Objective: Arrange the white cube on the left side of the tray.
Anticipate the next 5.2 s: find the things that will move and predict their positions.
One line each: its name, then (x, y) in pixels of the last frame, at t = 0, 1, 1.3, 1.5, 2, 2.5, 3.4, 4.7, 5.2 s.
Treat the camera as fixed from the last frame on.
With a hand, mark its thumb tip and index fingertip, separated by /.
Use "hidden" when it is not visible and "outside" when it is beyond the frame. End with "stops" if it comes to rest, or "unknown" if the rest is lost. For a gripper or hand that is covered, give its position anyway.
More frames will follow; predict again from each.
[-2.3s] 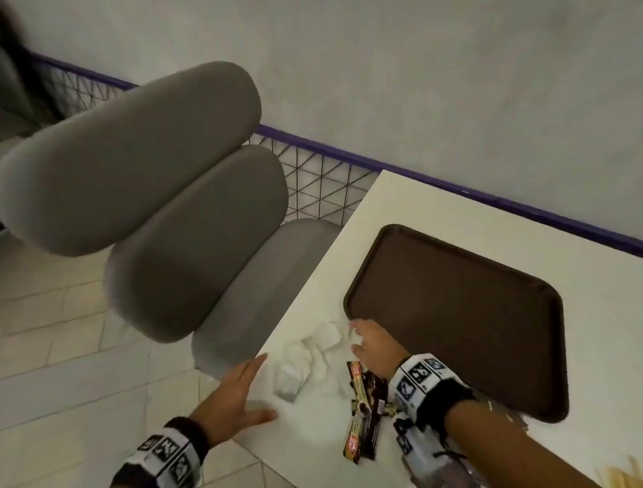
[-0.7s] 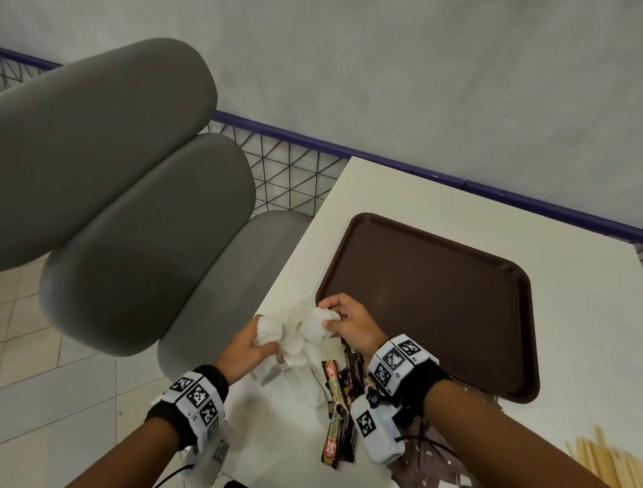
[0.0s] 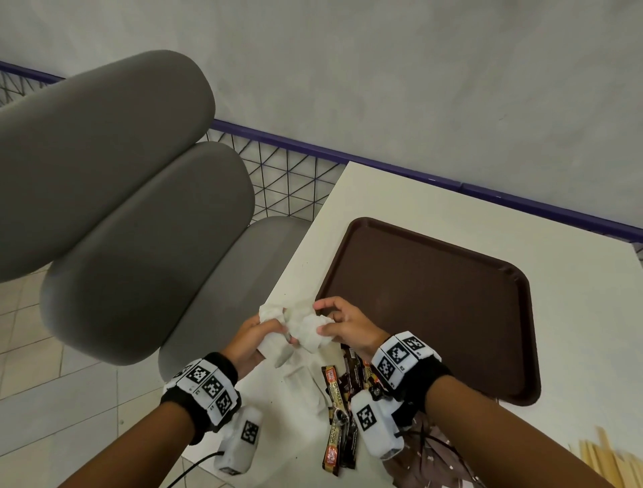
white packet: (315, 330) (326, 324) (335, 321) (335, 324) (335, 296) (336, 272) (367, 228) (364, 220) (364, 220)
bunch of white packets: (278, 335) (291, 328) (288, 331) (293, 326) (311, 317) (311, 285) (302, 253) (314, 256) (315, 257)
left hand: (290, 333)/(294, 322) (309, 316)/(318, 305) (307, 320)/(313, 306) (302, 288)/(314, 302) (330, 300)/(339, 294) (331, 274)/(334, 269) (316, 244)/(313, 239) (330, 252)/(327, 244) (332, 252)/(329, 246)
right hand: (315, 331)/(310, 309) (331, 319)/(321, 296) (338, 314)/(327, 293) (336, 313)/(319, 295) (335, 293)/(326, 279) (336, 276)/(343, 273) (372, 231)/(370, 232) (342, 246)/(346, 243) (342, 255)/(341, 246)

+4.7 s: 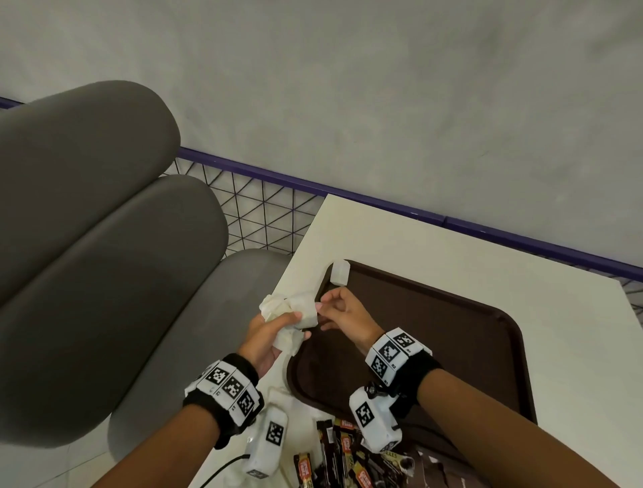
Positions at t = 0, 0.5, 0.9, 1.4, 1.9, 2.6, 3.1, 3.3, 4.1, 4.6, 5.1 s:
bunch of white packets: (284, 320) (286, 320) (276, 323) (275, 322) (283, 325) (290, 334) (295, 328) (294, 332) (267, 325) (280, 323) (283, 326)
white packet: (304, 308) (308, 308) (344, 289) (337, 283) (341, 284) (339, 278) stops
white packet: hidden hidden hidden hidden hidden (311, 309) (315, 304) (326, 298) (334, 291) (336, 286) (336, 286)
left hand: (302, 315)/(299, 303) (304, 314)/(302, 304) (290, 306)/(288, 308) (291, 320)/(294, 310) (301, 318)/(304, 310) (308, 319)/(311, 307) (312, 314)/(315, 308) (309, 311)/(311, 312) (283, 315)/(274, 303) (295, 311)/(289, 303) (296, 307)/(298, 305)
right hand: (317, 304)/(322, 302) (317, 315)/(315, 308) (350, 295)/(348, 284) (344, 290)/(342, 278) (350, 292)/(348, 278) (319, 303)/(318, 300) (312, 315)/(313, 308) (331, 303)/(329, 294) (345, 298)/(336, 287) (302, 309)/(302, 308) (295, 338)/(300, 331)

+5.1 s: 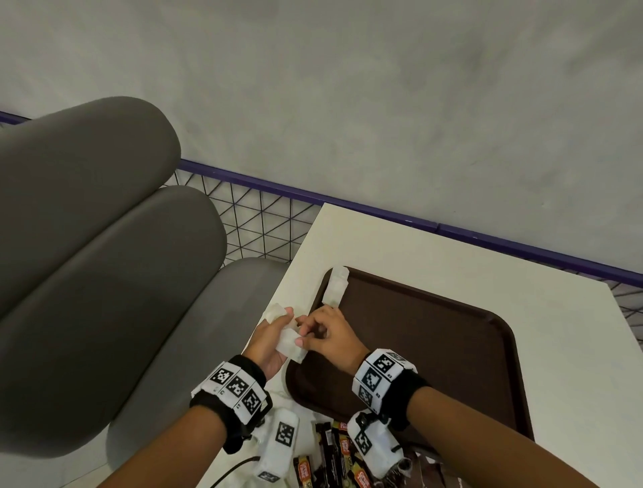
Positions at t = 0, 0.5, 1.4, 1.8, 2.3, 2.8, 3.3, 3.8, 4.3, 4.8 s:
white packet: (292, 344) (313, 312) (329, 301) (329, 303) (330, 299) (330, 299) (330, 299) (330, 299) hidden hidden
white packet: hidden hidden hidden hidden (308, 327) (321, 318) (325, 310) (325, 311) (328, 301) (328, 301)
left hand: (295, 311)/(296, 310) (304, 309)/(308, 310) (287, 321)/(287, 311) (289, 317)/(292, 312) (309, 325)/(308, 318) (299, 322)/(302, 322) (278, 322)/(285, 323) (283, 326)/(290, 324) (302, 327)/(306, 323) (302, 325)/(305, 323)
right hand: (294, 342)/(298, 335) (317, 316)/(322, 313) (339, 308)/(334, 294) (337, 308)/(335, 293) (314, 325)/(321, 320) (331, 326)/(322, 319) (342, 316)/(328, 306) (329, 317)/(326, 308) (300, 319)/(304, 320) (310, 329)/(313, 322)

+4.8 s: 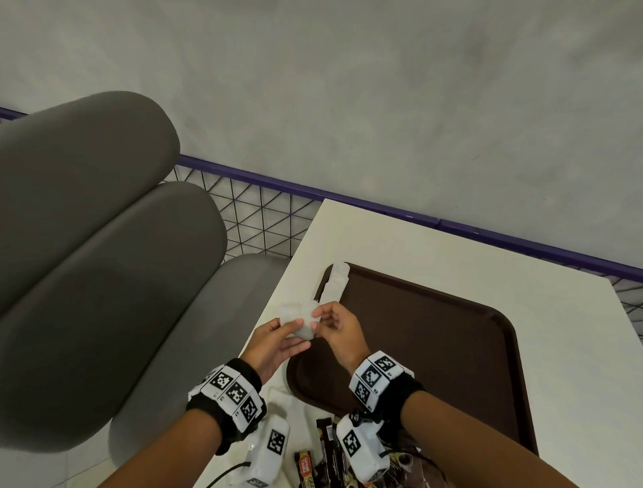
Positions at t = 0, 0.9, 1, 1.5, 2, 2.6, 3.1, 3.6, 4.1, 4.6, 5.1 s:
white packet: (308, 318) (323, 312) (323, 313) (325, 307) (325, 307) hidden hidden hidden hidden hidden hidden
white packet: hidden (282, 319) (282, 320) (293, 320) (329, 321) (322, 322) (324, 315) stops
white packet: hidden hidden hidden hidden (277, 409) (277, 409) (277, 409) (275, 412) (300, 408) (307, 375) (304, 361)
white packet: hidden hidden hidden hidden hidden hidden (245, 457) (251, 452) (269, 465) (254, 393) (284, 368)
white packet: hidden hidden hidden hidden hidden hidden outside outside outside (242, 391) (267, 366)
left hand: (303, 321)/(305, 319) (281, 320)/(280, 321) (282, 320)/(280, 321) (292, 324)/(292, 321) (277, 338)/(279, 332) (267, 354)/(272, 347) (243, 427)/(253, 413) (247, 448)/(251, 437) (274, 487)/(276, 445) (259, 395)/(254, 389) (295, 363)/(290, 352)
right hand: (311, 325)/(314, 318) (336, 315)/(325, 302) (330, 313)/(320, 300) (292, 325)/(293, 322) (334, 325)/(328, 314) (328, 326)/(319, 314) (284, 387)/(276, 375) (272, 408)/(272, 399) (295, 413)/(296, 403) (304, 379)/(307, 361) (306, 366)/(323, 350)

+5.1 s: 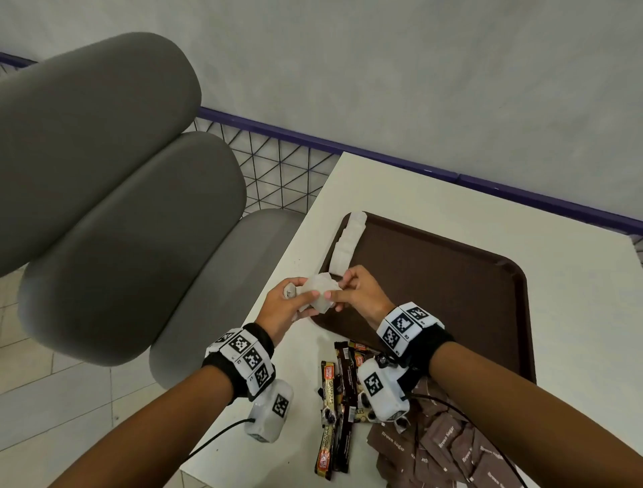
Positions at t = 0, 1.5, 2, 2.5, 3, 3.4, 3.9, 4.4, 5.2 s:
white packet: (323, 291) (335, 274) (336, 272) (336, 270) (337, 268) (337, 268) hidden hidden hidden
white packet: (306, 294) (301, 270) (307, 266) (315, 272) (333, 284) (330, 284) (332, 278) stops
white packet: (290, 292) (278, 277) (283, 275) (290, 277) (284, 291) (288, 286) (303, 282) (320, 288) (332, 303)
left hand: (316, 291)/(311, 283) (298, 273)/(294, 273) (305, 266)/(299, 268) (313, 271)/(310, 273) (288, 277)/(288, 268) (286, 281)/(290, 268) (294, 276)/(290, 271) (308, 281)/(299, 259) (327, 294)/(328, 284)
right hand: (326, 294)/(341, 281) (345, 274)/(343, 263) (316, 258)/(325, 260) (323, 270)/(319, 262) (348, 286)/(339, 277) (341, 284)/(336, 275) (314, 278)/(320, 278) (321, 275)/(313, 272) (338, 289)/(337, 280)

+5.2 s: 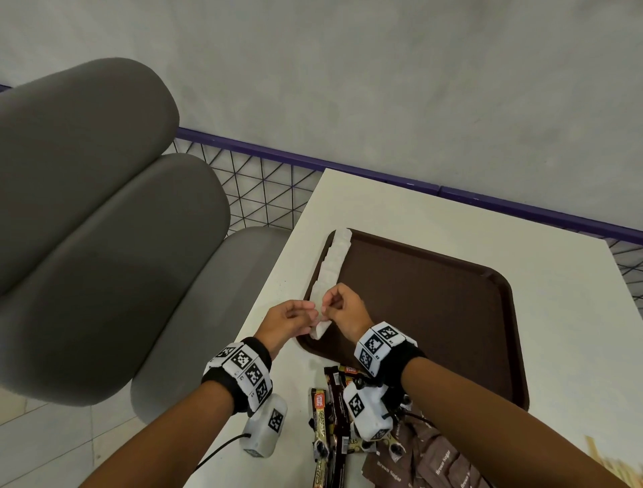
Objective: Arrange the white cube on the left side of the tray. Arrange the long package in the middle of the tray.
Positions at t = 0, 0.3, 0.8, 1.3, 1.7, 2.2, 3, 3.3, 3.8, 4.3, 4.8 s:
white packet: (320, 326) (331, 339) (326, 339) (322, 319) (312, 322) (313, 324) stops
bunch of long dark coffee sachets: (334, 424) (334, 424) (334, 424) (334, 424) (334, 424) (334, 424) (334, 424) (342, 430) (333, 437) (328, 445) (325, 445)
left hand: (314, 317)/(315, 306) (324, 339)/(316, 319) (304, 327)/(310, 317) (317, 319)/(315, 313) (310, 326)/(306, 309) (302, 323)/(306, 315) (267, 402)/(279, 383) (297, 464)/(294, 421) (318, 478)/(311, 424) (315, 475)/(309, 408) (302, 463)/(298, 409)
right hand: (326, 310)/(324, 303) (334, 318)/(327, 309) (337, 346)/(337, 331) (325, 314)/(327, 302) (326, 321)/(321, 319) (333, 323)/(318, 328) (391, 367)/(382, 356) (378, 433)/(370, 396) (348, 405)/(360, 381) (339, 404)/(338, 384) (328, 464)/(334, 374)

